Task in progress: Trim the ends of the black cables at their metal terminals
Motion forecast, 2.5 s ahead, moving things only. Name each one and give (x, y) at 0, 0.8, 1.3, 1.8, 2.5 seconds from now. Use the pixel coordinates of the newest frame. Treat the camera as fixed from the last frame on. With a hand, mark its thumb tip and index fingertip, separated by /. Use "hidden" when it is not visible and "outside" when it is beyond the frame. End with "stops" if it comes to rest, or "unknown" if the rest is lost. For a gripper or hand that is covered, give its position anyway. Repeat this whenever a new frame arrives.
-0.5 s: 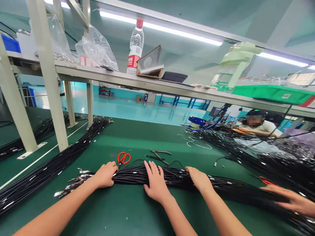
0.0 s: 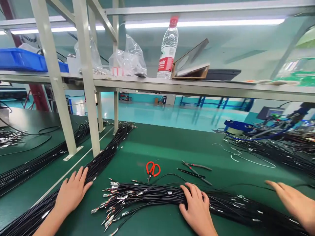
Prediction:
bundle of black cables with metal terminals: (202, 200) (208, 205) (206, 202) (207, 207) (205, 224)
short black tie cable: hidden hidden hidden (178, 225) outside
left hand: (94, 180)/(91, 166) (143, 202)/(147, 186) (148, 190)/(145, 189) (144, 198)/(150, 189) outside
right hand: (188, 203)/(182, 189) (191, 208)/(183, 189) (172, 214)/(166, 205) (185, 231)/(180, 231) outside

